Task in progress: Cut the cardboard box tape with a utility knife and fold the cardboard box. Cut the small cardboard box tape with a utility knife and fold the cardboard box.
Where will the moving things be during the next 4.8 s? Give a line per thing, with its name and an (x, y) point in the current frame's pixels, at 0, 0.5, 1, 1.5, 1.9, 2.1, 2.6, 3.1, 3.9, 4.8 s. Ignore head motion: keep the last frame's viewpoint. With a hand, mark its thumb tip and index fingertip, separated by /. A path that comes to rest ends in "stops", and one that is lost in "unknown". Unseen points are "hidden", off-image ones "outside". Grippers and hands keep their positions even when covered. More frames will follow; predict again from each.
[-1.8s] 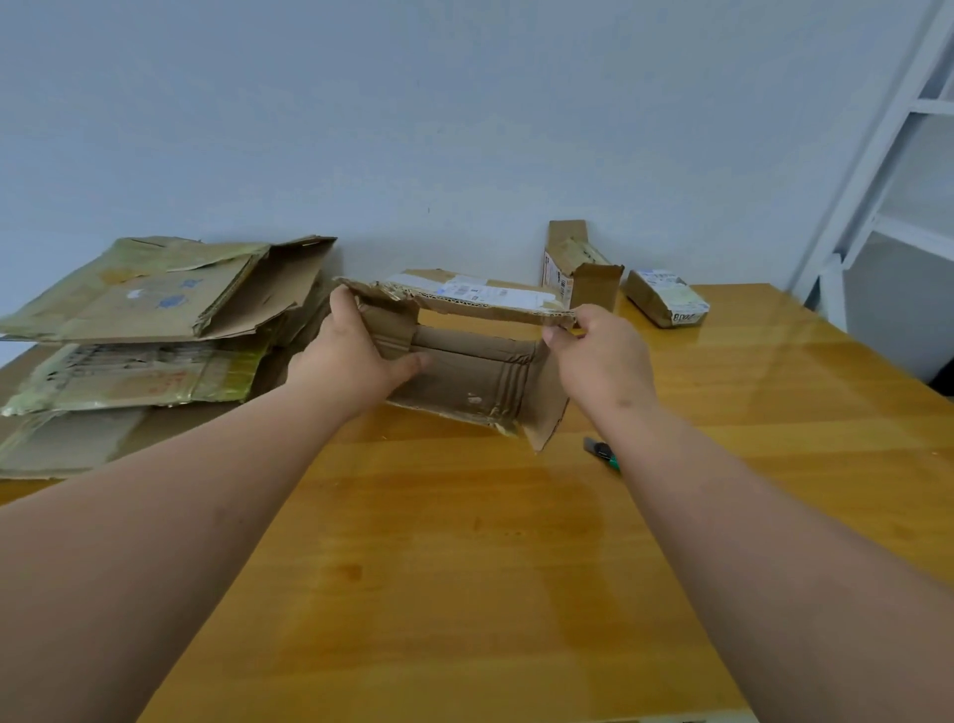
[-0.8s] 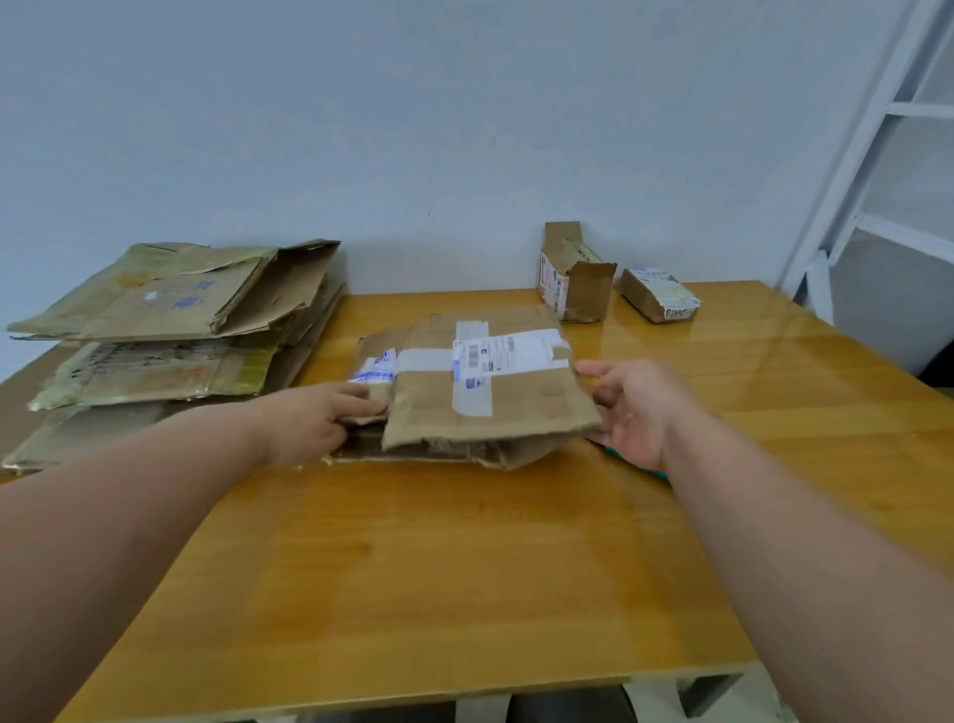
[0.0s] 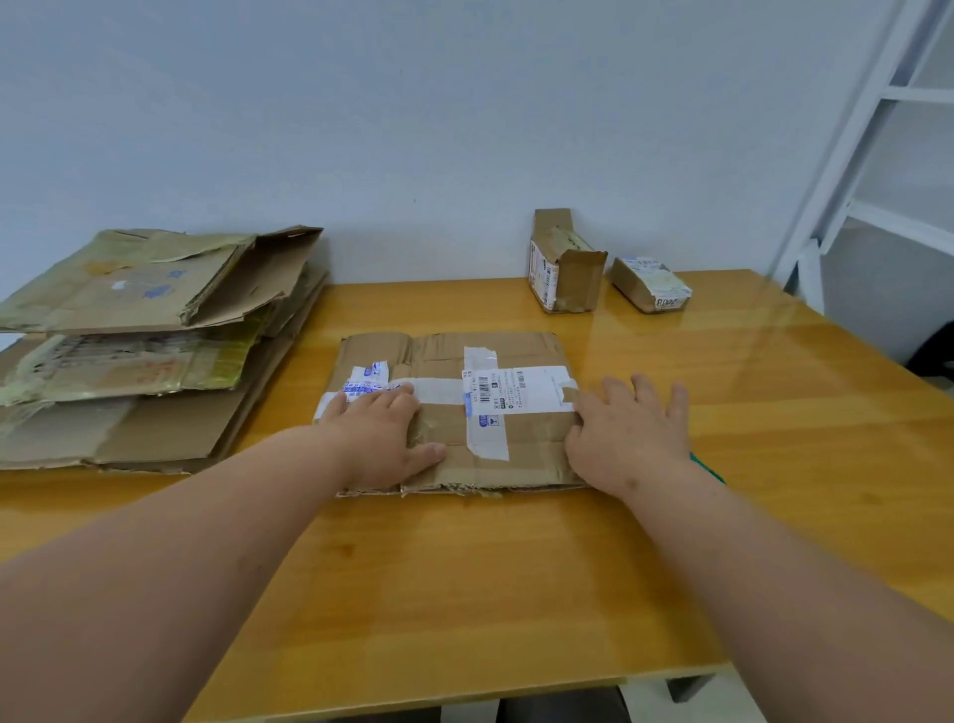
cardboard box with white tape: (455, 410) (452, 428) (452, 439) (467, 437) (472, 450) (472, 455) (447, 343) (341, 238) (200, 252) (231, 299)
left hand: (444, 446)/(418, 396) (441, 397)/(421, 365) (442, 384)/(419, 348) (422, 372)/(401, 343) (413, 400)/(344, 345) (416, 400)/(351, 323) (316, 309)/(233, 275) (195, 287)/(173, 253) (28, 223)/(44, 200) (202, 264)/(206, 248)
right hand: (583, 422)/(575, 398) (460, 388)/(484, 363) (454, 384)/(478, 350) (495, 375)/(519, 350) (556, 392)/(576, 368) (569, 411)/(571, 413) (564, 328)/(580, 306) (417, 292)/(447, 281) (188, 282)/(226, 217) (290, 296)/(293, 282)

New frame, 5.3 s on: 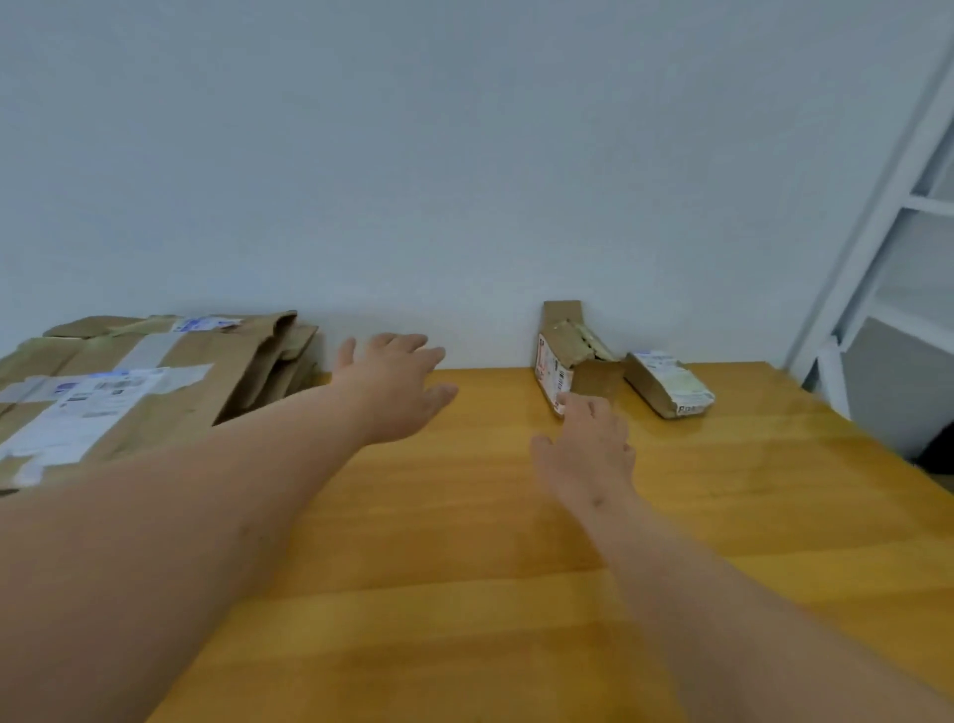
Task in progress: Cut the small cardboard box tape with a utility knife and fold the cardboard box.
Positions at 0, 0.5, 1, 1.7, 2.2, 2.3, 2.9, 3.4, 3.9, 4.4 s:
small cardboard box with red-marked label: (574, 362) (581, 360) (540, 398) (499, 580) (502, 603) (500, 594) (485, 627) (484, 618) (480, 634) (483, 625)
green utility knife: (698, 610) (698, 610) (698, 610) hidden hidden hidden hidden (680, 622) (643, 682) (630, 687)
left hand: (455, 379)/(443, 342) (504, 404)/(490, 366) (509, 409)/(479, 340) (469, 547)/(453, 524) (493, 569)/(471, 580) (484, 551)/(468, 550) (519, 635)/(499, 525) (528, 624)/(508, 543) (525, 632)/(512, 551) (526, 638)/(510, 552)
right hand: (542, 431)/(560, 391) (555, 373)/(635, 370) (556, 399)/(592, 388) (549, 566)/(548, 525) (559, 590)/(565, 542) (558, 573)/(555, 546) (617, 534)/(612, 573) (697, 640)/(701, 619) (646, 668)/(624, 677) (629, 683)/(620, 680)

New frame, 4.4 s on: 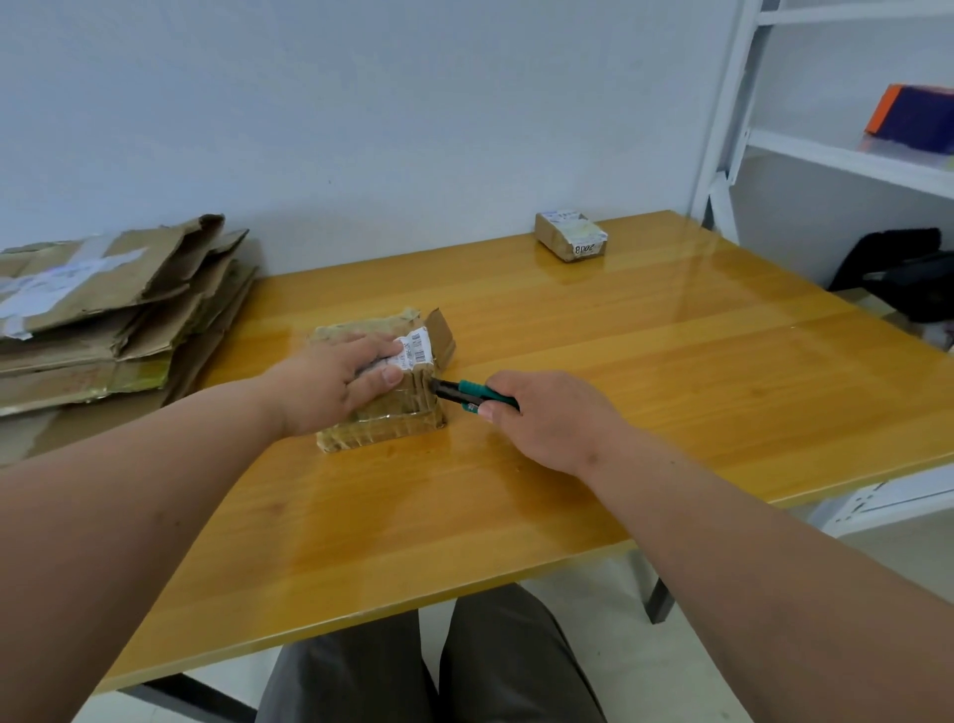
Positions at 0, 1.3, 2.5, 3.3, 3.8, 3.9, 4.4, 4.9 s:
green utility knife: (483, 397) (488, 374) (470, 403) (466, 392) (468, 388) (464, 387) (462, 394) (497, 424)
left hand: (400, 371)/(404, 343) (392, 360)/(376, 344) (417, 349)/(374, 350) (418, 353)/(373, 350) (417, 352)/(378, 352) (419, 352)/(378, 364) (422, 352)/(376, 372) (427, 359)/(378, 374)
right hand: (484, 396)/(485, 404) (495, 382)/(477, 355) (495, 425)/(485, 431) (490, 409)/(479, 403) (492, 408)/(479, 402) (489, 409)/(476, 406) (494, 420)/(480, 416) (503, 430)/(492, 435)

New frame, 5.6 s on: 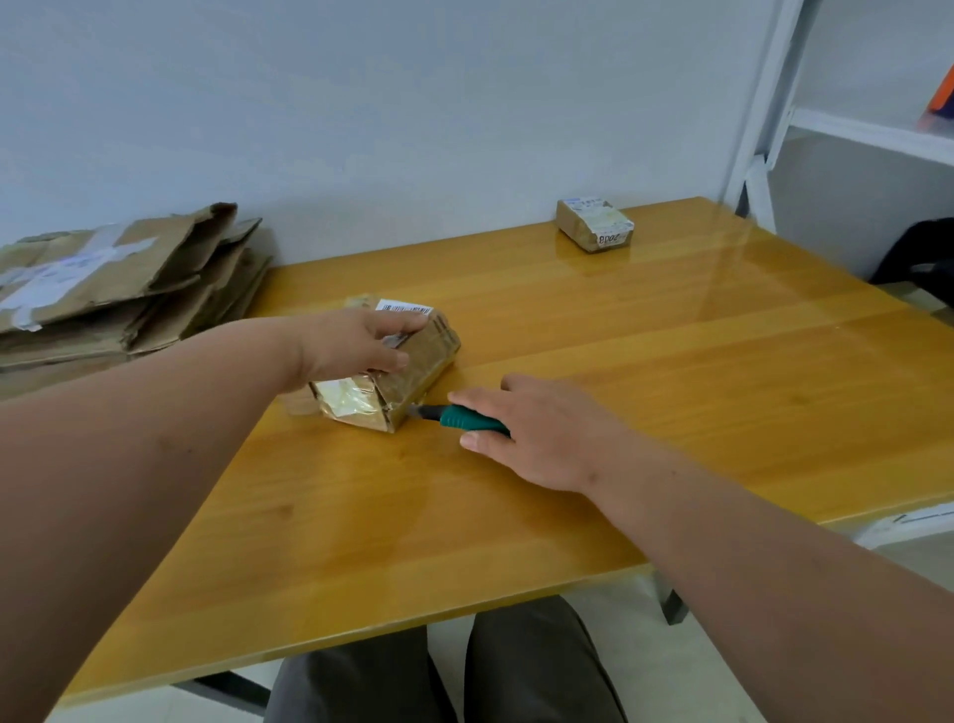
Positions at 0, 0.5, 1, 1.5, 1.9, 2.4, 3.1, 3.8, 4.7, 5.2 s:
small cardboard box with red-marked label: (388, 368) (381, 363) (382, 363) (378, 358) (377, 355) (379, 355) (389, 355) (371, 372) (341, 356) (401, 367)
green utility knife: (470, 419) (433, 413) (432, 409) (439, 396) (445, 388) (490, 356) (545, 349) (596, 349) stops
left hand: (406, 360)/(432, 318) (400, 365)/(432, 326) (397, 363)/(432, 327) (393, 365)/(430, 327) (394, 362)/(428, 325) (395, 366)/(431, 327) (405, 423)/(405, 334) (385, 337)/(371, 364) (334, 361)/(314, 287) (372, 401)/(415, 375)
right hand: (458, 425)/(445, 380) (425, 414)/(407, 372) (425, 411)/(405, 368) (438, 407)/(417, 367) (448, 399)/(434, 370) (492, 371)/(478, 334) (551, 350)/(546, 319) (390, 353)/(454, 294) (428, 353)/(416, 339) (487, 377)/(471, 383)

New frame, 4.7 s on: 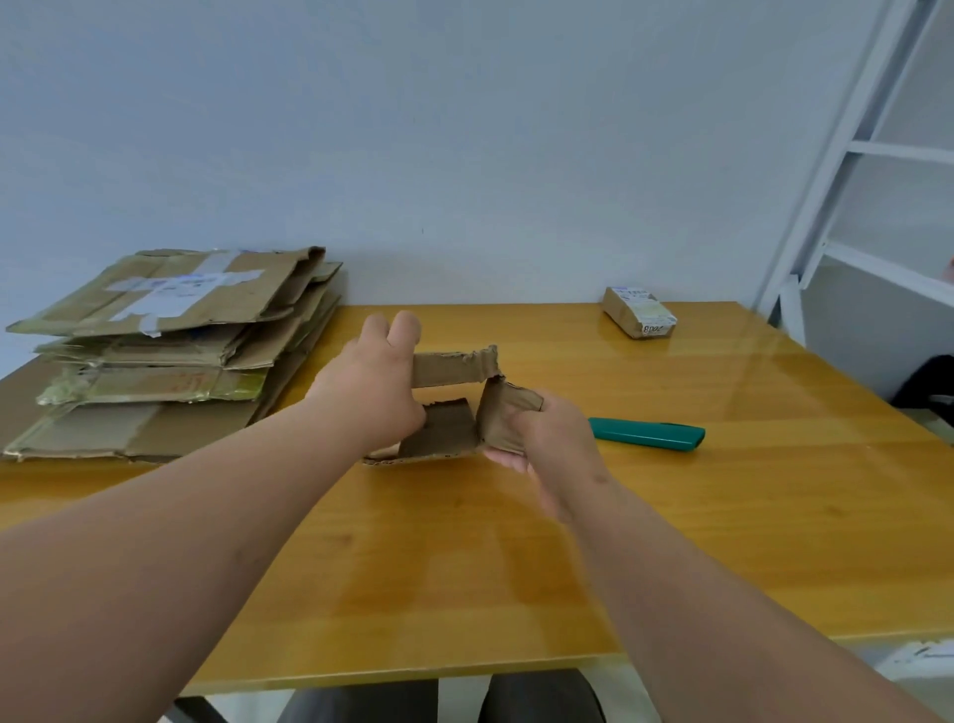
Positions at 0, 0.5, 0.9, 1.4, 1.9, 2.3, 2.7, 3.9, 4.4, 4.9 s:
small cardboard box with red-marked label: (440, 407) (484, 423) (480, 448) (470, 467) (477, 470) (458, 472) (440, 448) (219, 337) (171, 278) (171, 278)
left hand: (415, 407)/(413, 340) (444, 448)/(481, 430) (482, 462)/(473, 457) (478, 445)/(451, 416) (473, 452)/(458, 405) (429, 448)/(387, 391) (388, 415)/(370, 341) (173, 312)/(169, 320) (329, 246)/(328, 225) (529, 322)/(520, 305)
right hand: (501, 413)/(494, 399) (547, 443)/(529, 446) (571, 404)/(569, 405) (475, 445)/(478, 416) (471, 443)/(488, 405) (484, 444)/(508, 415) (478, 412)/(487, 420) (188, 321)/(228, 313) (383, 298)/(372, 282) (602, 335)/(599, 319)

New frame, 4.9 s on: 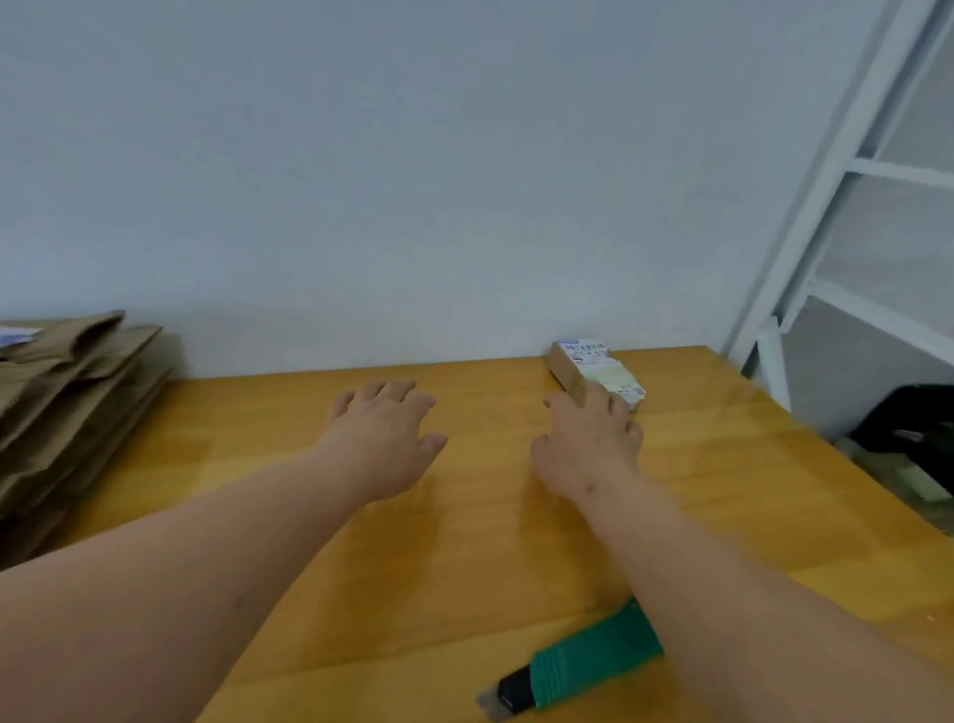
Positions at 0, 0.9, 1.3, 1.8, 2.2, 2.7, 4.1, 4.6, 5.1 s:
small flat taped cardboard box: (596, 373) (479, 418) (375, 550) (298, 693) (291, 703) (289, 718) outside outside (308, 682)
green utility knife: (584, 660) (584, 660) (584, 660) (584, 660) (514, 675) outside outside outside outside
left hand: (444, 426)/(434, 390) (421, 459)/(409, 355) (309, 648)/(320, 484) outside/(223, 661) outside/(221, 696) (150, 705)/(208, 692) outside outside (110, 659)/(121, 700)
right hand: (551, 434)/(546, 403) (521, 430)/(518, 444) (454, 532)/(399, 578) (496, 631)/(478, 616) (524, 654)/(521, 618) (338, 709)/(338, 703) outside (306, 709)/outside (365, 667)/outside

